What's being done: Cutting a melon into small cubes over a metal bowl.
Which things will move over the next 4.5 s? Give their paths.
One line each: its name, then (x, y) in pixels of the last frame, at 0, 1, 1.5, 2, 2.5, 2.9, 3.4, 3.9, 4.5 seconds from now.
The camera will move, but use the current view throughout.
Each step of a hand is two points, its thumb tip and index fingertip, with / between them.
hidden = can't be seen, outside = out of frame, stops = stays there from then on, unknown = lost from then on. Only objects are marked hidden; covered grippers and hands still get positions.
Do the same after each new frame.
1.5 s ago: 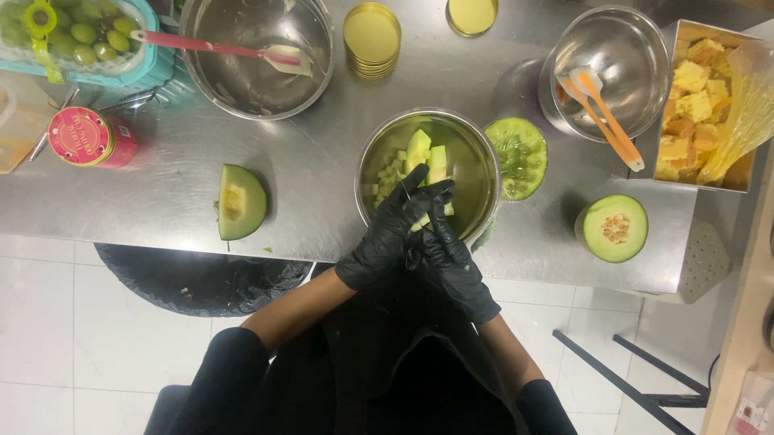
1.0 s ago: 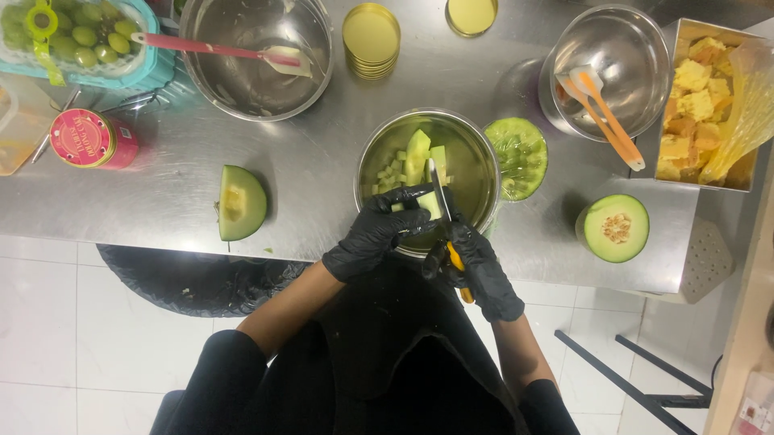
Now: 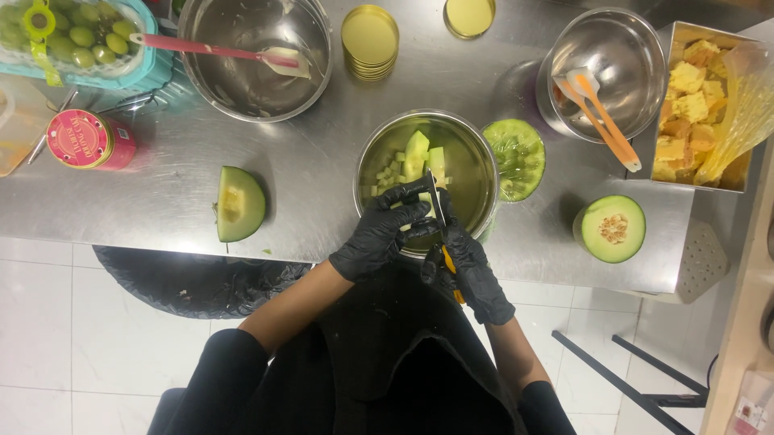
knife with yellow-orange handle: (444, 236) (439, 238) (440, 241) (437, 238) (440, 223) (455, 229) (417, 232) (415, 233) (420, 225)
short pale melon chunk: (427, 203) (431, 223) (424, 219) (423, 216) (403, 202) (402, 210) (405, 207) (408, 213) (410, 204)
left hand: (423, 209)/(430, 184) (428, 240)/(438, 200) (411, 230)/(427, 188) (416, 225)/(431, 192) (430, 221)/(424, 163) (416, 192)/(421, 162) (380, 150)/(443, 166) (382, 149)/(452, 166) (372, 155)/(436, 156)
right hand: (452, 236)/(437, 221) (447, 254)/(436, 230) (448, 256)/(449, 216) (442, 248)/(448, 209) (449, 239)/(447, 208) (464, 223)/(450, 194) (426, 259)/(426, 233) (421, 259)/(424, 231) (423, 241)/(427, 215)

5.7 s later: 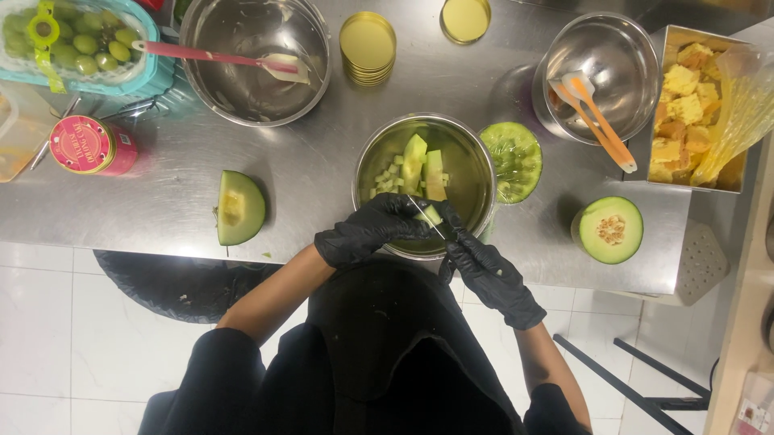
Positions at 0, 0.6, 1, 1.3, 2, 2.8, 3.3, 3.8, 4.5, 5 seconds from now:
knife with yellow-orange handle: (444, 238) (437, 237) (437, 233) (443, 230) (453, 225) (464, 230) (466, 234) (456, 239) (441, 237) (436, 232)
small melon strip: hidden hidden hidden hidden hidden hidden (448, 210) (446, 215) (435, 220) (436, 223)
left hand: (423, 230)/(434, 212) (423, 227)/(438, 203) (424, 230)/(437, 204) (408, 211)/(429, 195) (405, 193)/(415, 179) (421, 221)/(411, 217) (438, 217)/(443, 214) (434, 226)/(443, 218) (418, 224)/(432, 205) (422, 229)/(432, 220)
right hand: (455, 260)/(456, 240) (449, 260)/(450, 235) (441, 252)/(438, 228) (455, 243)/(445, 221) (460, 234)/(448, 206) (473, 227)/(454, 213) (475, 234)/(462, 215) (465, 258)/(462, 227) (448, 258)/(448, 234) (437, 250)/(445, 204)

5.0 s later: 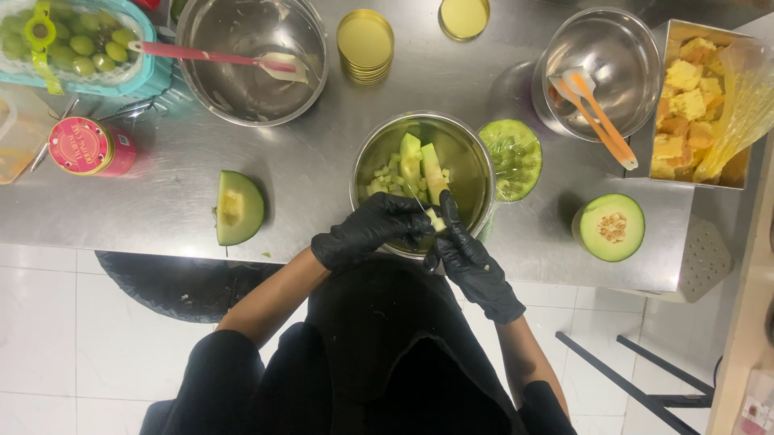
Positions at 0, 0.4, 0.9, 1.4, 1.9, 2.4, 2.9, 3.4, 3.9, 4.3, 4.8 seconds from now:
knife with yellow-orange handle: (435, 230) (450, 232) (461, 229) (463, 227) (454, 227) (445, 234) (437, 232) (425, 229) (447, 227) (450, 225) (460, 226)
small melon piece: hidden hidden hidden hidden (445, 208) (434, 209) (430, 211) (420, 216) hidden hidden hidden
green peeled melon wedge: (410, 158) (410, 158) (410, 158) (410, 158) (410, 158) (410, 158) (410, 158) (410, 158) (410, 158) (414, 176) (418, 203)
left hand: (421, 227)/(431, 218) (407, 199)/(415, 172) (400, 195)/(400, 193) (423, 210)/(417, 198) (435, 214)/(443, 220) (422, 214)/(432, 214) (417, 215)/(428, 213) (414, 219)/(426, 211) (399, 177)/(406, 159) (399, 165)/(406, 147) (399, 212)/(423, 187)
right hand: (437, 248)/(444, 202) (457, 233)/(445, 204) (467, 230)/(452, 208) (470, 231)/(455, 211) (459, 238)/(453, 207) (452, 246)/(448, 206) (440, 243)/(443, 199) (428, 242)/(435, 198) (455, 227)/(440, 207) (455, 228)/(446, 200) (462, 224)/(452, 203)

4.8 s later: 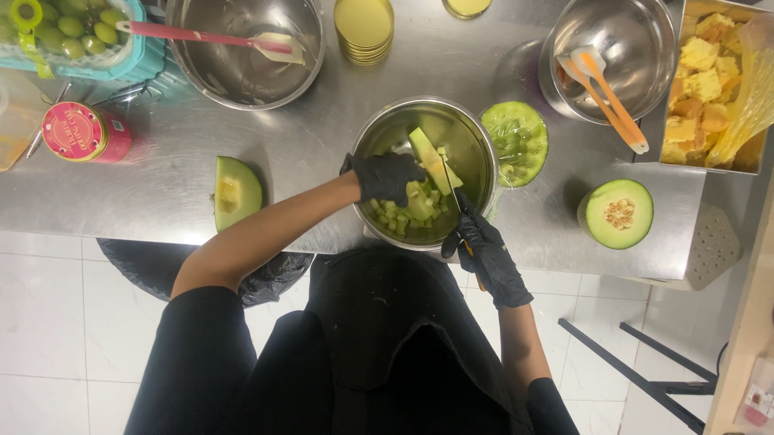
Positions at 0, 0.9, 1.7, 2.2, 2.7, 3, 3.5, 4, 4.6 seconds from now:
knife with yellow-orange handle: (462, 220) (457, 214) (471, 221) (467, 221) (464, 226) (450, 222) (440, 233) (438, 230) (418, 190)
green peeled melon wedge: (418, 197) (430, 199) hidden hidden (428, 192) (420, 204) (427, 177) (431, 199) (428, 217)
left hand: (401, 204)/(425, 179) (418, 210)/(413, 196) (419, 187)/(425, 179) (429, 176)/(422, 167) (433, 176)/(444, 177) (433, 174)/(445, 180) (412, 145)/(432, 144) (424, 159)/(438, 165) (426, 183)/(444, 183)
right hand: (463, 219)/(454, 196) (457, 218)/(451, 201) (473, 212)/(456, 208) (470, 212)/(455, 204) (471, 220)/(464, 196) (452, 220)/(454, 191) (444, 244)/(452, 208) (436, 243)/(461, 202) (437, 239)/(467, 199)

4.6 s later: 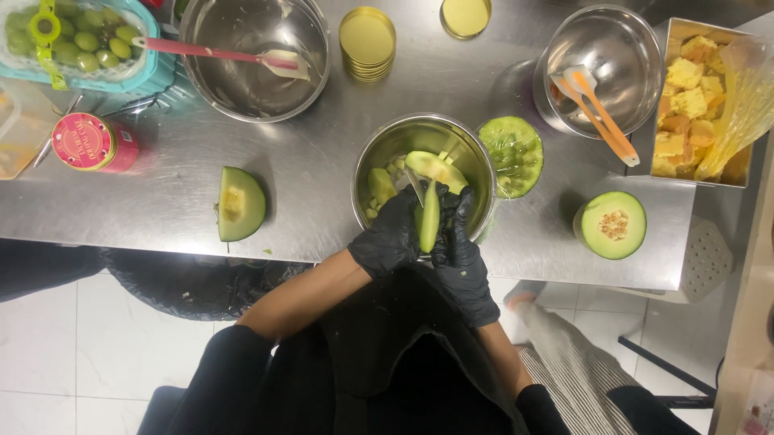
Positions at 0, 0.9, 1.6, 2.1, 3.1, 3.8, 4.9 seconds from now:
knife with yellow-orange handle: (418, 193) (459, 212) (449, 225) (442, 225) (453, 227) (433, 234) (448, 224)
green peeled melon wedge: (428, 217) (425, 219) (418, 221) (419, 230) (409, 221) (414, 228) (417, 223)
left hand: (425, 188)/(443, 187) (433, 215)/(442, 203) (422, 225)/(434, 207) (429, 230)/(438, 219) (425, 224)/(435, 215) (421, 233)/(429, 218) (431, 211)/(440, 205)
right hand: (436, 242)/(466, 201) (474, 230)/(472, 201) (462, 242)/(459, 202) (447, 257)/(456, 209) (465, 227)/(447, 231) (439, 254)/(440, 212) (452, 239)/(453, 202)

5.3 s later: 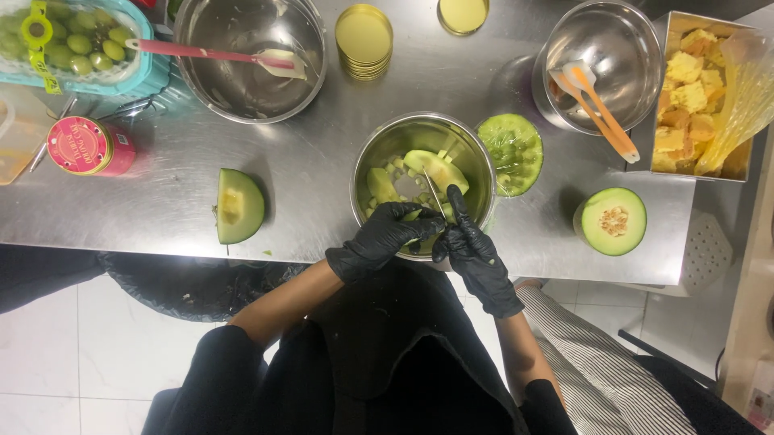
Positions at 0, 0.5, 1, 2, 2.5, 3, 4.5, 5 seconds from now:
knife with yellow-orange handle: (446, 221) (464, 225) (440, 234) (457, 237) (444, 237) (468, 234) (458, 247) (448, 235)
green peeled melon wedge: (411, 219) (409, 203) (418, 209) (429, 229) (427, 226) (408, 199) (425, 223) (420, 208)
left hand: (432, 228)/(440, 221) (414, 214)/(424, 191) (421, 225)/(430, 202) (433, 223)/(442, 222) (432, 237)/(440, 233) (411, 208)/(424, 187) (429, 228)/(442, 218) (426, 216)/(436, 206)
right hand: (453, 239)/(458, 198) (475, 221)/(457, 194) (448, 253)/(451, 214) (471, 248)/(453, 214) (448, 257)/(449, 212) (486, 247)/(467, 211) (466, 273)/(450, 235) (464, 265)/(463, 234)

